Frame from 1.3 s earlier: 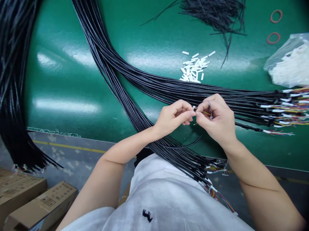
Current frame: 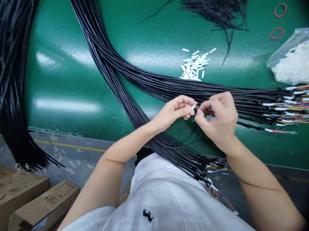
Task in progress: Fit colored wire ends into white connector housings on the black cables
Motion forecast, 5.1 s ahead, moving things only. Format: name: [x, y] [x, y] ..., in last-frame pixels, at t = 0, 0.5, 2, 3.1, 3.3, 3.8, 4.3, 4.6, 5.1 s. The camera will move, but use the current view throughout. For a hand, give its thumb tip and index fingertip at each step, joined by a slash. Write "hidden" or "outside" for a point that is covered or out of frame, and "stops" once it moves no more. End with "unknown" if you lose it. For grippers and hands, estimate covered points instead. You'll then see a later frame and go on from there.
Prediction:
white connector housing: [193, 108] [193, 109] [190, 104] [191, 106] [193, 107] [193, 107] [193, 109] [193, 109] [189, 100]
left hand: [196, 108]/[195, 104] [198, 111]/[194, 105] [193, 102]/[192, 100] [196, 107]/[194, 102] [198, 107]/[197, 104] [198, 107]/[197, 103] [199, 110]/[196, 107] [198, 112]/[196, 107] [192, 99]/[192, 96]
right hand: [202, 110]/[201, 113] [201, 109]/[200, 113] [202, 108]/[196, 109] [197, 111]/[196, 113] [201, 111]/[201, 115] [201, 110]/[198, 115] [202, 111]/[198, 114] [200, 109]/[198, 115] [206, 99]/[206, 101]

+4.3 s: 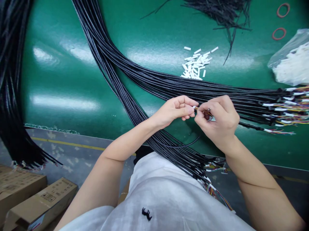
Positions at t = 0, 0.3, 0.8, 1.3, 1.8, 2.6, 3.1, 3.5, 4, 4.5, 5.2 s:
white connector housing: [194, 108] [194, 108] [190, 99] [188, 98] [185, 113] [194, 100] [195, 104] [194, 105] [195, 104] [194, 104] [194, 100]
left hand: [200, 109]/[197, 106] [200, 110]/[196, 106] [193, 98]/[193, 95] [191, 98]/[191, 94] [200, 101]/[196, 102] [198, 110]/[192, 109] [198, 102]/[198, 100] [199, 102]/[196, 102] [200, 104]/[196, 102] [199, 103]/[195, 101] [198, 105]/[193, 100]
right hand: [202, 110]/[198, 113] [201, 109]/[199, 114] [208, 98]/[208, 100] [209, 96]/[211, 100] [196, 110]/[202, 109] [198, 109]/[197, 111] [201, 111]/[199, 114] [202, 109]/[199, 112] [203, 108]/[200, 111] [202, 108]/[200, 110] [197, 109]/[193, 109]

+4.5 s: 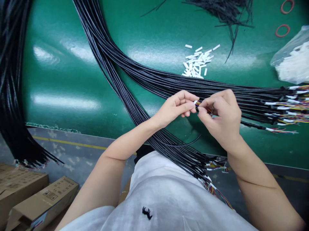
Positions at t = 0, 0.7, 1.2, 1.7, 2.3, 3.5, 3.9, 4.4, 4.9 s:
white connector housing: [196, 103] [195, 99] [197, 98] [197, 101] [196, 104] [196, 106] [189, 102] stops
left hand: [201, 102]/[197, 100] [199, 104]/[194, 99] [200, 105]/[192, 107] [199, 109]/[192, 109] [200, 104]/[199, 101] [202, 110]/[197, 104] [192, 101]/[192, 99] [195, 101]/[192, 97] [193, 101]/[194, 97]
right hand: [203, 107]/[201, 109] [198, 108]/[194, 108] [198, 107]/[195, 106] [198, 108]/[198, 110] [203, 110]/[202, 113] [202, 108]/[201, 112] [207, 100]/[208, 101] [208, 97]/[210, 100] [212, 99]/[217, 84]

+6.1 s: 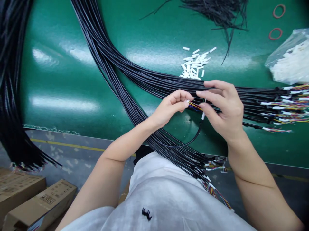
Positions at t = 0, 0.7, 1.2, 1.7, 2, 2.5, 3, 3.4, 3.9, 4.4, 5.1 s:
black cable with colored wire ends: [196, 135] [201, 137] [196, 139] [191, 140] [193, 139] [193, 139] [193, 141] [194, 140] [195, 139] [195, 136] [196, 135]
right hand: [202, 103]/[196, 94] [201, 103]/[211, 94] unknown

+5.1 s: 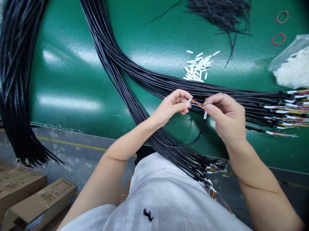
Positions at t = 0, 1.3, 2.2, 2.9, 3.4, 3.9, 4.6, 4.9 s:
black cable with colored wire ends: [198, 137] [196, 140] [196, 142] [194, 165] [193, 174] hidden hidden hidden
white connector housing: [189, 101] [193, 107] [193, 109] [208, 147] [230, 193] hidden hidden hidden
black cable with colored wire ends: hidden hidden hidden hidden hidden [231, 125] [202, 143] [207, 147]
left hand: [194, 104]/[190, 98] [197, 110]/[193, 104] [198, 112]/[193, 106] [195, 120]/[197, 117] [187, 110]/[187, 110] [185, 120]/[187, 119] [178, 152]/[180, 149] [185, 149]/[184, 146]
right hand: [204, 105]/[205, 105] [201, 109]/[200, 113] [200, 110]/[198, 114] [208, 149]/[207, 153] [235, 164]/[228, 159] [267, 133]/[254, 121] [220, 130]/[217, 130] [227, 139]/[226, 139]

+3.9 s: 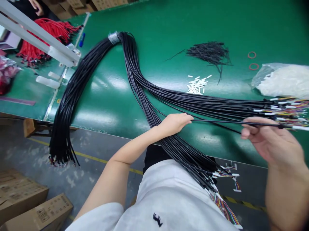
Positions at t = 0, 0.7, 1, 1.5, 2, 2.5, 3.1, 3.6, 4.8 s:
black cable with colored wire ends: [227, 123] [205, 136] [209, 139] [197, 153] [198, 136] [200, 128] [201, 132] [203, 134] [201, 129]
left hand: [190, 122]/[191, 122] [184, 146]/[186, 146] [190, 144]/[190, 144] [211, 128]/[200, 125] [202, 102]/[193, 106] [200, 103]/[193, 110] [199, 101]/[193, 105] [200, 103]/[199, 104] [195, 100]/[195, 104]
right hand: [254, 124]/[245, 118] [215, 120]/[215, 124] [219, 124]/[222, 130] [194, 142]/[202, 144] [193, 104]/[192, 102] [192, 106]/[196, 107] [193, 108]/[198, 109] [192, 112]/[197, 108] [198, 102]/[201, 109]

